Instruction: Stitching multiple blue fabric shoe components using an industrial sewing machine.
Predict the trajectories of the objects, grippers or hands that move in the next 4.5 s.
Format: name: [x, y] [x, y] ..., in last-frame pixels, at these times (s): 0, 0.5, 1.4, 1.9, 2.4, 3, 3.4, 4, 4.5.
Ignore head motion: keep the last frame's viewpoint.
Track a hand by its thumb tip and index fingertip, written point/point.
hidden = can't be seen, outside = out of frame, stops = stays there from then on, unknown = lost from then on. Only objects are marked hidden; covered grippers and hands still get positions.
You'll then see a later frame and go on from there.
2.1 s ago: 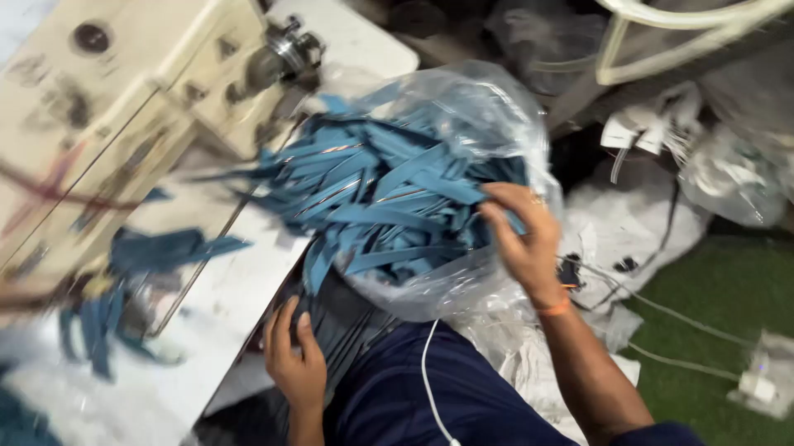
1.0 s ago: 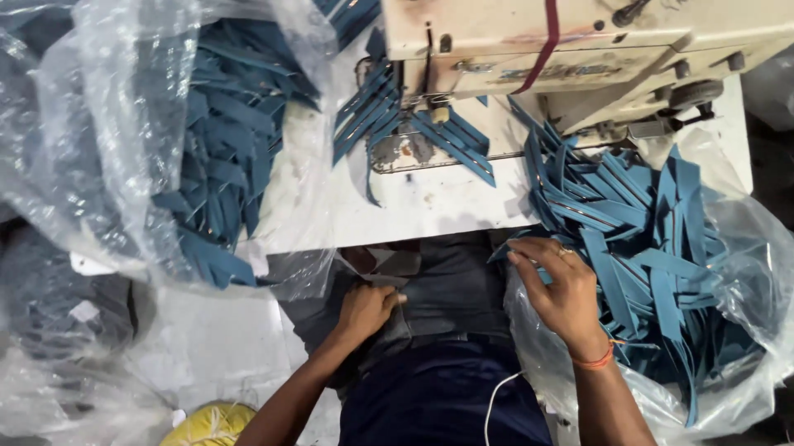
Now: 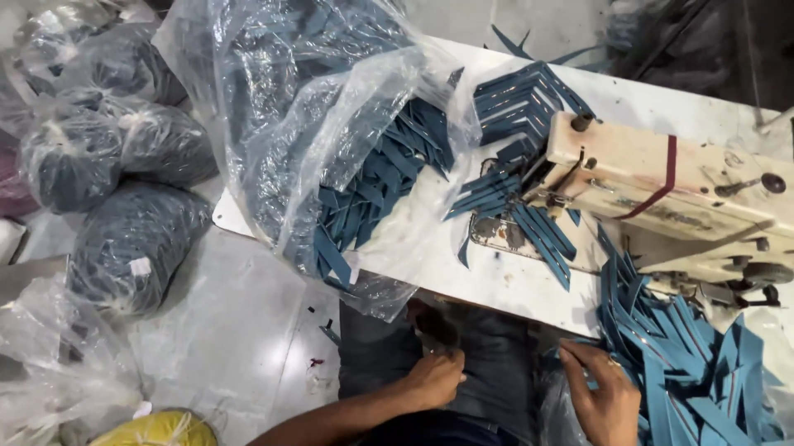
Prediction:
left hand: [462, 380]/[454, 363] [427, 406]/[430, 392] [443, 384]/[444, 374] [416, 422]/[425, 423] [439, 443]/[445, 442] [479, 363]/[474, 356] [531, 329]/[528, 324] [442, 231]/[454, 216] [438, 192]/[448, 184]
right hand: [565, 356]/[568, 344] [466, 407]/[462, 372] [469, 397]/[465, 385] [473, 442]/[455, 416] [469, 428]/[461, 402] [554, 372]/[548, 363] [646, 294]/[654, 282] [697, 336]/[702, 327] [531, 274]/[537, 246]

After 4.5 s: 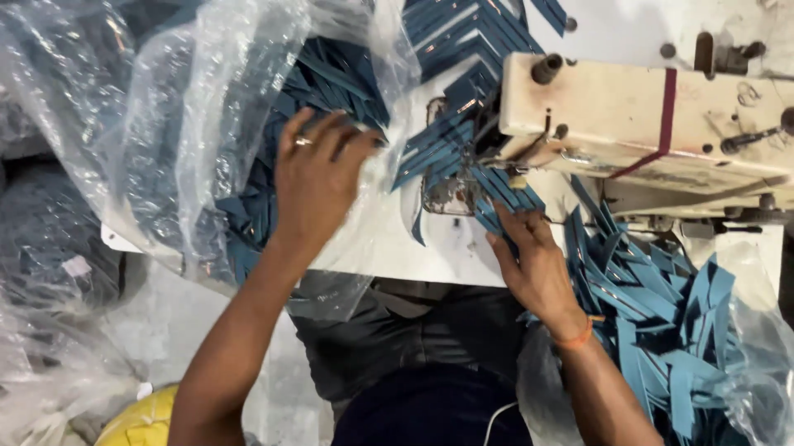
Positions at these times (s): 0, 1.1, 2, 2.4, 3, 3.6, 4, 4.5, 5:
chain of stitched blue strips: [465, 81] [462, 86] [466, 84] [468, 83] [452, 97] stops
blue fabric strip: [499, 223] [499, 189] [498, 185] [499, 182] [501, 204] stops
blue fabric strip: [354, 130] [397, 219] [401, 202] [403, 196] [428, 164] [422, 176] [418, 184] [413, 195] [413, 195]
blue fabric strip: hidden hidden hidden hidden hidden hidden hidden [571, 195] [566, 214]
left hand: [361, 149]/[373, 137] [445, 187]/[446, 182] [446, 183]/[445, 171] [446, 178]/[447, 161] [440, 164]/[434, 147] [418, 165]/[407, 151] [441, 125]/[444, 113] [393, 249]/[391, 244] [290, 245]/[303, 215]
right hand: [492, 235]/[498, 199] [482, 203]/[476, 178] [484, 198]/[477, 174] [484, 192]/[477, 175] [506, 198]/[514, 189] [565, 217]/[568, 194] [556, 222]/[560, 202] [585, 217]/[584, 198] [573, 220]/[574, 214]

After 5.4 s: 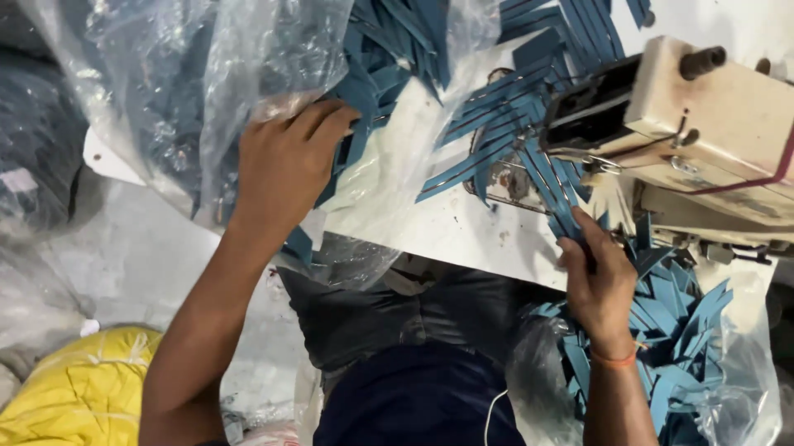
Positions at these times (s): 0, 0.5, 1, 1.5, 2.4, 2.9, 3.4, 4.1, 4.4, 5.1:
chain of stitched blue strips: [543, 72] [543, 72] [543, 72] [543, 72] [530, 57] stops
blue fabric strip: [561, 213] [543, 187] [539, 180] [530, 175] [528, 163] [534, 179] hidden hidden hidden hidden
blue fabric strip: [347, 118] [413, 182] [422, 179] [428, 189] [429, 172] [443, 169] [461, 166] hidden hidden hidden
blue fabric strip: hidden hidden hidden hidden hidden hidden [565, 211] [525, 179] [524, 176] [524, 173]
blue fabric strip: hidden hidden hidden hidden hidden hidden [359, 106] [423, 182] [426, 177] [427, 169]
left hand: [326, 127]/[348, 115] [483, 163]/[487, 148] [480, 160]/[489, 142] [479, 172]/[491, 140] [483, 159]/[491, 131] [467, 156]/[471, 125] [344, 105]/[362, 81] [486, 175]/[487, 149] [496, 167]/[492, 140] [482, 159]/[473, 163]
right hand: [566, 240]/[571, 211] [540, 203]/[551, 174] [525, 199]/[532, 177] [513, 188]/[519, 165] [519, 169]/[516, 156] [565, 186]/[572, 178] [584, 225]/[591, 214] [517, 188]/[527, 165] [514, 186]/[523, 162] [517, 171]/[523, 152]

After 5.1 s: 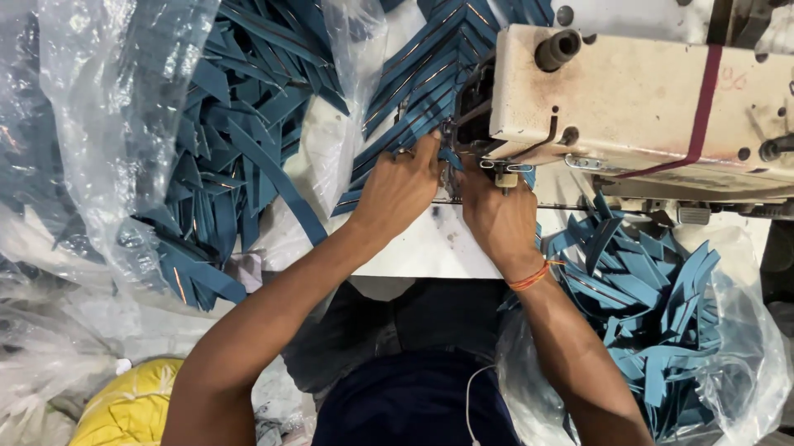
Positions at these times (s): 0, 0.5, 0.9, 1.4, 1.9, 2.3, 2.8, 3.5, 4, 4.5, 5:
chain of stitched blue strips: [444, 62] [449, 61] [439, 93] [439, 93] [439, 93] [439, 93] [441, 78] [431, 77] [433, 87] stops
blue fabric strip: [478, 173] [482, 163] [489, 194] hidden hidden hidden hidden hidden hidden hidden hidden
blue fabric strip: [279, 183] [279, 183] [283, 219] [341, 202] [379, 213] [377, 206] [377, 198] [369, 187] [388, 191] hidden hidden
blue fabric strip: hidden hidden [594, 229] [538, 221] [482, 193] [481, 182] [477, 173] [484, 166] [501, 194] hidden hidden
blue fabric strip: hidden hidden hidden hidden hidden hidden hidden hidden [567, 226] [488, 195] [480, 186]
blue fabric strip: hidden hidden hidden hidden hidden hidden hidden hidden [256, 144] [325, 235] [378, 200]
left hand: [426, 171]/[418, 175] [423, 156]/[428, 120] [286, 215]/[300, 188] [365, 222]/[365, 211] [423, 200]/[431, 167] [410, 195]/[429, 159] [414, 185]/[429, 149] [412, 169]/[419, 136] [273, 182]/[247, 117] [403, 190]/[415, 170] [429, 201]/[421, 165]
right hand: [464, 179]/[467, 157] [466, 167]/[468, 161] [581, 241]/[610, 242] [549, 245]/[555, 221] [466, 204]/[468, 185] [466, 194]/[465, 176] [465, 184]/[463, 163] [474, 181]/[485, 164] [579, 237]/[584, 226] [480, 216]/[484, 185] [470, 204]/[469, 180]

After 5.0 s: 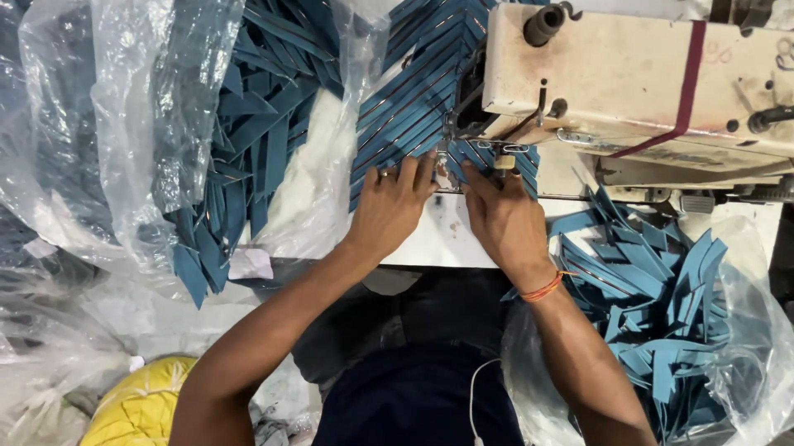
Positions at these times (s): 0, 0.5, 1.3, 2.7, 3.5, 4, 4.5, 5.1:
blue fabric strip: [378, 188] [365, 215] [380, 192] [390, 174] hidden hidden hidden hidden
blue fabric strip: hidden hidden hidden [516, 207] [477, 169] [474, 169] [474, 163] [484, 158]
blue fabric strip: hidden hidden hidden [284, 103] [391, 172] [384, 185] [381, 178] [385, 163]
left hand: [428, 190]/[420, 154] [417, 196]/[413, 181] [423, 165]/[434, 140] [298, 132]/[296, 120] [427, 169]/[432, 150] [422, 179]/[432, 147] [423, 169]/[432, 137] [422, 154]/[430, 119]
right hand: [467, 191]/[467, 167] [467, 192]/[467, 167] [470, 179]/[464, 153] [528, 203]/[505, 196] [468, 187]/[470, 159] [462, 183]/[469, 160] [459, 172]/[464, 148] [461, 158]/[464, 155]

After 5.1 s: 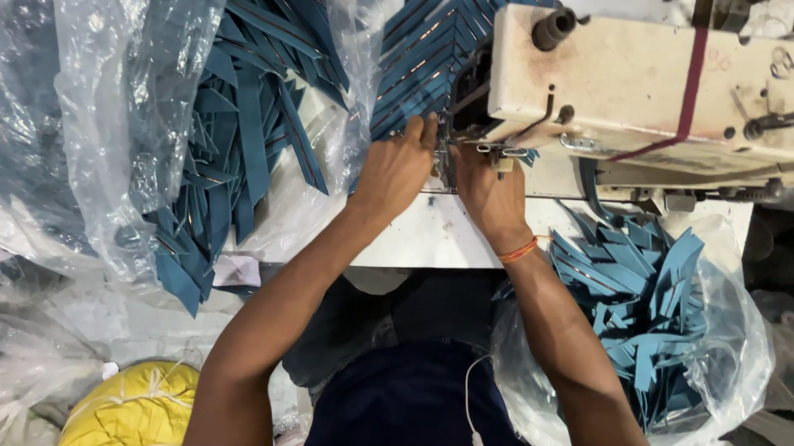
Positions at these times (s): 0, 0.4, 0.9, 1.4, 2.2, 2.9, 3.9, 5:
chain of stitched blue strips: [434, 59] [426, 85] [426, 85] [426, 85] [425, 69] [420, 65] [422, 76] [422, 76]
blue fabric strip: [478, 155] [486, 180] [486, 180] hidden hidden hidden hidden hidden
blue fabric strip: [378, 161] [384, 178] [384, 178] hidden hidden hidden hidden hidden
blue fabric strip: [591, 188] [583, 190] [542, 196] [470, 182] [470, 162] [475, 155] hidden hidden
blue fabric strip: hidden [264, 106] [293, 116] [371, 193] [377, 190] [375, 170] [373, 178] hidden
blue fabric strip: hidden hidden hidden hidden hidden hidden [482, 184] [466, 175]
blue fabric strip: hidden hidden hidden [305, 176] [305, 176] [305, 176] [294, 174] [357, 201]
left hand: [416, 152]/[423, 115] [272, 112]/[242, 103] [271, 152]/[262, 114] [408, 179]/[427, 146] [415, 173]/[424, 138] [414, 153]/[424, 117] [309, 169]/[314, 153] [413, 171]/[415, 150]
right hand: [455, 156]/[458, 153] [572, 198]/[585, 185] [555, 204]/[548, 191] [458, 191]/[461, 165] [448, 171]/[453, 150] [454, 160]/[461, 154] [498, 202]/[497, 186] [456, 189]/[455, 168]

